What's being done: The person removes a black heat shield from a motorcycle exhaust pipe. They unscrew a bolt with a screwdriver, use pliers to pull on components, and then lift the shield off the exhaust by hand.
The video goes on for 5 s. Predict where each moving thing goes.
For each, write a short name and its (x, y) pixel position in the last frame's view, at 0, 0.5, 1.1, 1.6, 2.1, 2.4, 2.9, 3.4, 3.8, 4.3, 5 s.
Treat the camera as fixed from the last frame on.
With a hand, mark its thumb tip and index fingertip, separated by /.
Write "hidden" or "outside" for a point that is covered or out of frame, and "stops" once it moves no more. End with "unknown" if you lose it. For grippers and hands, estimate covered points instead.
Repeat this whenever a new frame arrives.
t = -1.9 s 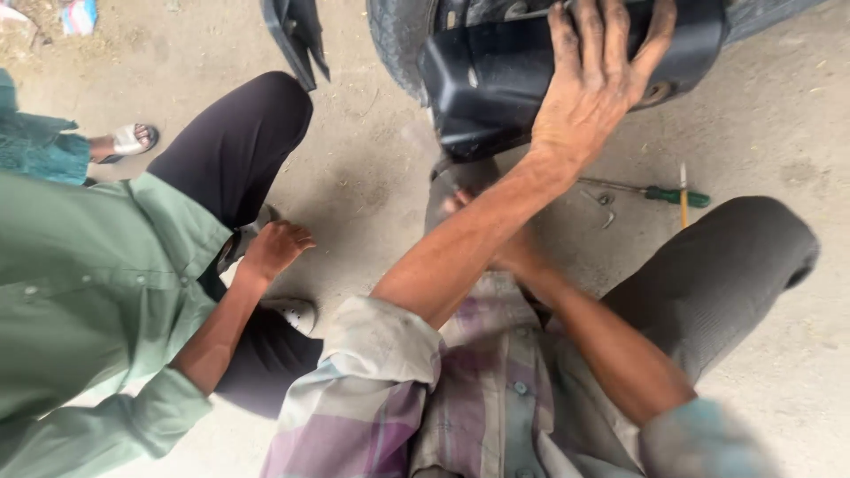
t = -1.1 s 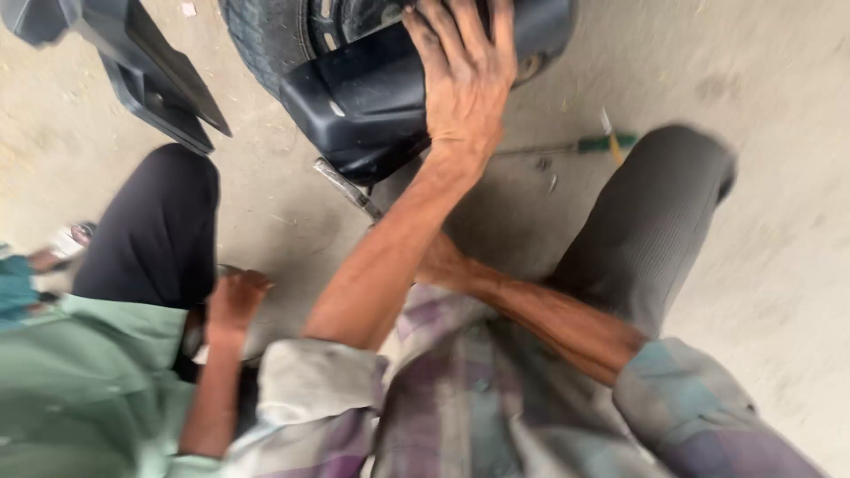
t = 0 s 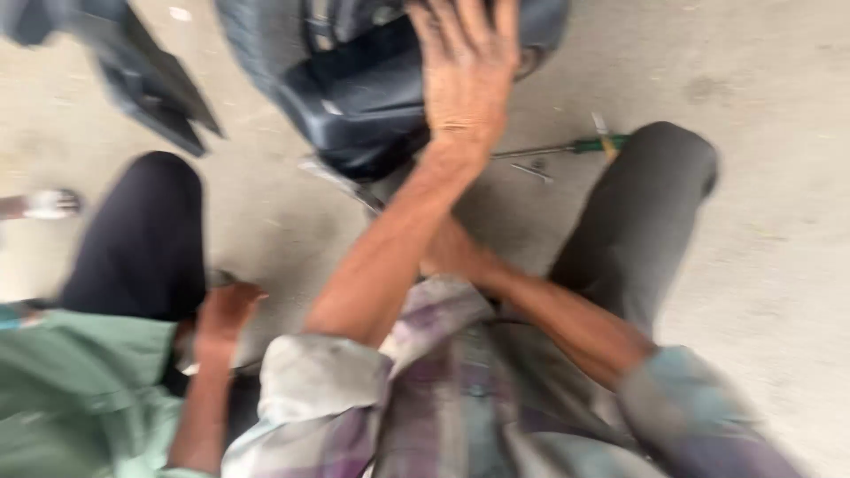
black exhaust heat shield: (416, 77) (421, 72) (403, 72) (407, 73) (421, 55) (394, 73) (440, 43) (426, 48) (421, 46) (422, 41) (422, 51)
red-handled pliers: (348, 187) (266, 317) (315, 210) (332, 203) (350, 196) (456, 190) (488, 164) stops
yellow-shafted screwdriver: (608, 146) (608, 146) (608, 146) (608, 146) (608, 146) (608, 146) (608, 146) (608, 146) (608, 169) (605, 211) (554, 172)
left hand: (482, 33)/outside (511, 30)/outside (492, 34)/outside (483, 30)/outside (492, 23)/outside (460, 25)/outside (499, 90)/outside (412, 138)/(334, 54) (410, 136)/(331, 53) (408, 142)/(330, 52) (409, 155)/(336, 58)
right hand: (395, 283)/(379, 245) (377, 345)/(353, 306) (381, 338)/(358, 308) (386, 316)/(363, 283) (384, 248)/(380, 219) (451, 204)/(472, 196) (548, 40)/outside (586, 50)/(596, 40) (608, 181)/(612, 175) (594, 246)/(600, 204) (550, 236)/(560, 196)

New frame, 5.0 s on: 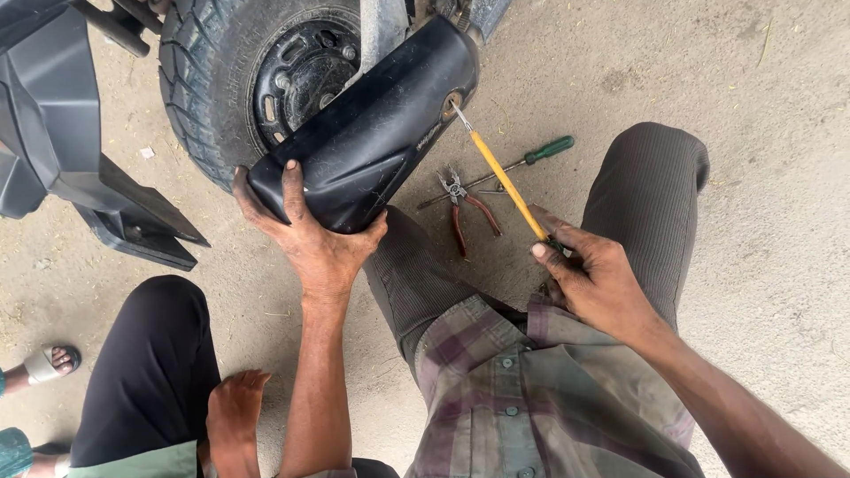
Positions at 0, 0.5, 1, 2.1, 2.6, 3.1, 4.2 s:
yellow-shafted screwdriver: (518, 199) (531, 199) (540, 177) (566, 162) (577, 164) (574, 131) (528, 201)
left hand: (385, 219)/(293, 166) (385, 219)/(294, 172) (386, 225)/(304, 179) (381, 224)/(298, 190) (378, 225)/(300, 200) (374, 228)/(289, 202) (383, 220)/(287, 181)
right hand: (535, 256)/(532, 215) (567, 259)/(580, 216) (604, 263)/(596, 208) (643, 244)/(623, 195) (647, 251)/(624, 200) (645, 196)/(633, 162) (549, 252)/(544, 228)

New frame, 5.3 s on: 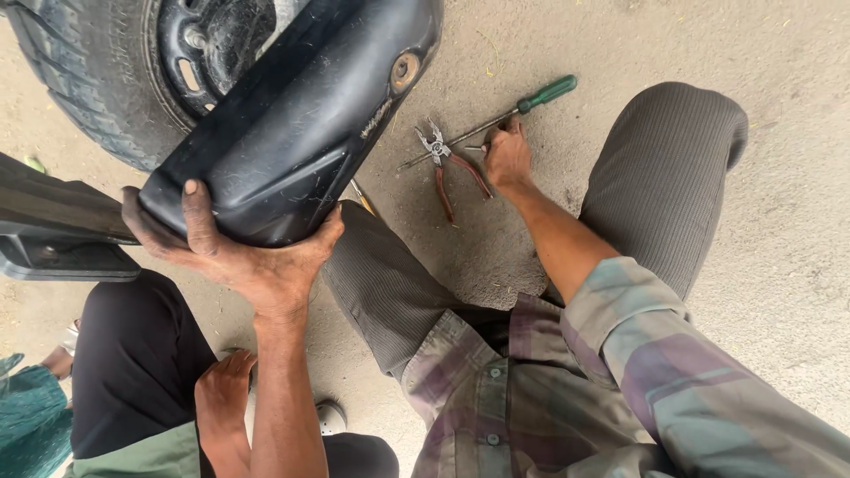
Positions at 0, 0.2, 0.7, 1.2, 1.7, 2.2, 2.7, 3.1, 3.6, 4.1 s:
black exhaust heat shield: (299, 119) (306, 118) (304, 105) (299, 99) (297, 111) (301, 109) (308, 116) (301, 104) (283, 102) (285, 130)
small metal bolt: hidden hidden (474, 121) (399, 85) (386, 87) (379, 81) (390, 78) (390, 71) (382, 75) (389, 89)
left hand: (340, 215)/(198, 193) (344, 215)/(204, 192) (339, 209)/(198, 198) (340, 213)/(214, 150) (336, 218)/(216, 162) (343, 215)/(226, 155) (349, 218)/(236, 163) (357, 209)/(231, 152) (381, 141)/(217, 101) (410, 84)/(276, 39)
right hand: (491, 146)/(494, 145) (487, 148)/(494, 147) (482, 118)/(480, 104) (412, 85)/(415, 64) (407, 87)/(413, 67) (405, 76)/(408, 64) (426, 66)/(427, 78) (421, 60)/(424, 55) (418, 45)/(432, 19) (478, 113)/(483, 109)

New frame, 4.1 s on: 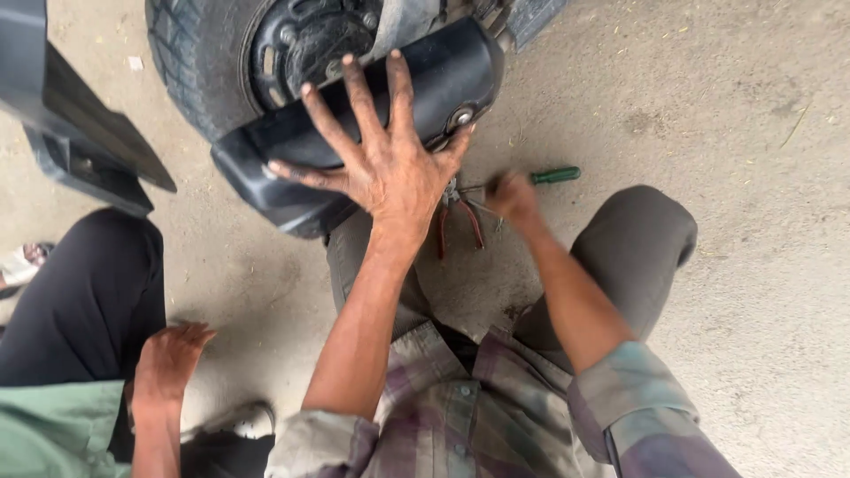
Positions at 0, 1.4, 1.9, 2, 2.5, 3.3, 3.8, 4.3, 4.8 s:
black exhaust heat shield: (356, 126) (372, 128) (372, 144) stops
small metal bolt: (464, 117) (464, 117) (473, 124) (472, 121) (463, 111) (464, 125) (453, 122) (466, 123) (451, 131)
silver Allen key: (486, 210) (480, 143) (481, 139) (480, 136) (476, 133) (484, 156) (488, 154) (482, 148) (474, 154)
left hand: (472, 127)/(396, 57) (481, 128)/(406, 59) (466, 169)/(476, 162) (474, 145)/(486, 143) (489, 136)/(500, 136) (484, 135)/(495, 136) (481, 129)/(492, 132) (478, 129)/(488, 126) (473, 123)/(499, 137)
right hand: (492, 184)/(496, 182) (492, 147)/(487, 151) (497, 152)/(501, 150) (498, 145)/(501, 149) (502, 141)/(497, 151) (528, 182)/(545, 180) (510, 146)/(517, 154) (511, 156)/(532, 162) (493, 173)/(504, 158)

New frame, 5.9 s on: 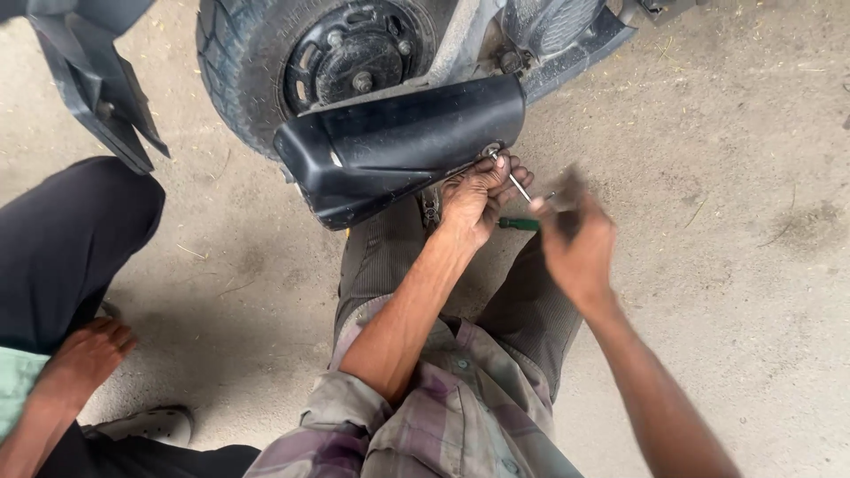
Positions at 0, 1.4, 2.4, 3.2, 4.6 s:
silver Allen key: (519, 187) (499, 162) (504, 167) (515, 169) (513, 183)
left hand: (504, 161)/(508, 155) (376, 177)/(298, 125) (374, 178)/(301, 130) (501, 150)/(512, 155) (497, 147)/(503, 149)
right hand: (536, 202)/(538, 183) (503, 173)/(508, 161) (516, 175)/(511, 182) (518, 156)/(516, 163) (531, 197)/(533, 203)

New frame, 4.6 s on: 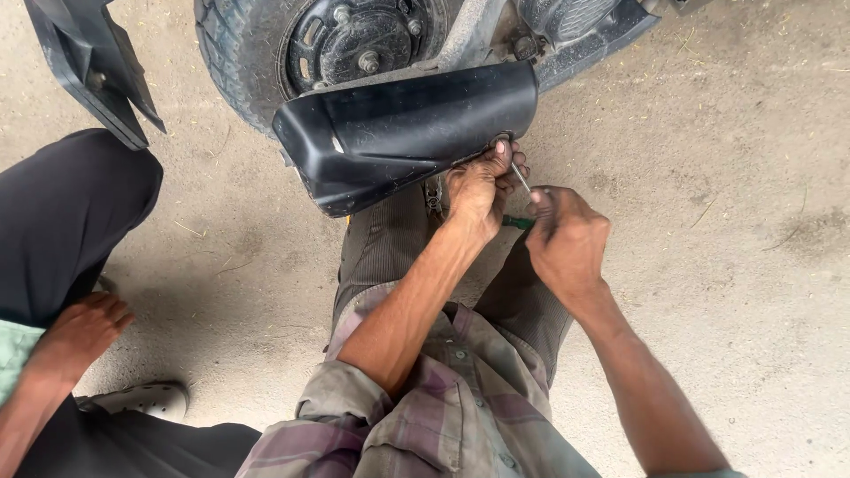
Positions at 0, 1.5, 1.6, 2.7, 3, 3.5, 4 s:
silver Allen key: (522, 179) (515, 171) (518, 171) (521, 177) (517, 162) (522, 165) (573, 170)
left hand: (507, 143)/(513, 145) (503, 144)/(517, 145) (505, 146)/(517, 146) (498, 136)/(508, 135) (500, 140)/(512, 135) (494, 138)/(506, 138) (486, 136)/(500, 136)
right hand: (540, 194)/(541, 200) (521, 195)/(509, 192) (524, 194)/(512, 190) (536, 199)/(543, 178) (541, 199)/(539, 174) (529, 186)/(520, 181) (540, 188)/(541, 177)

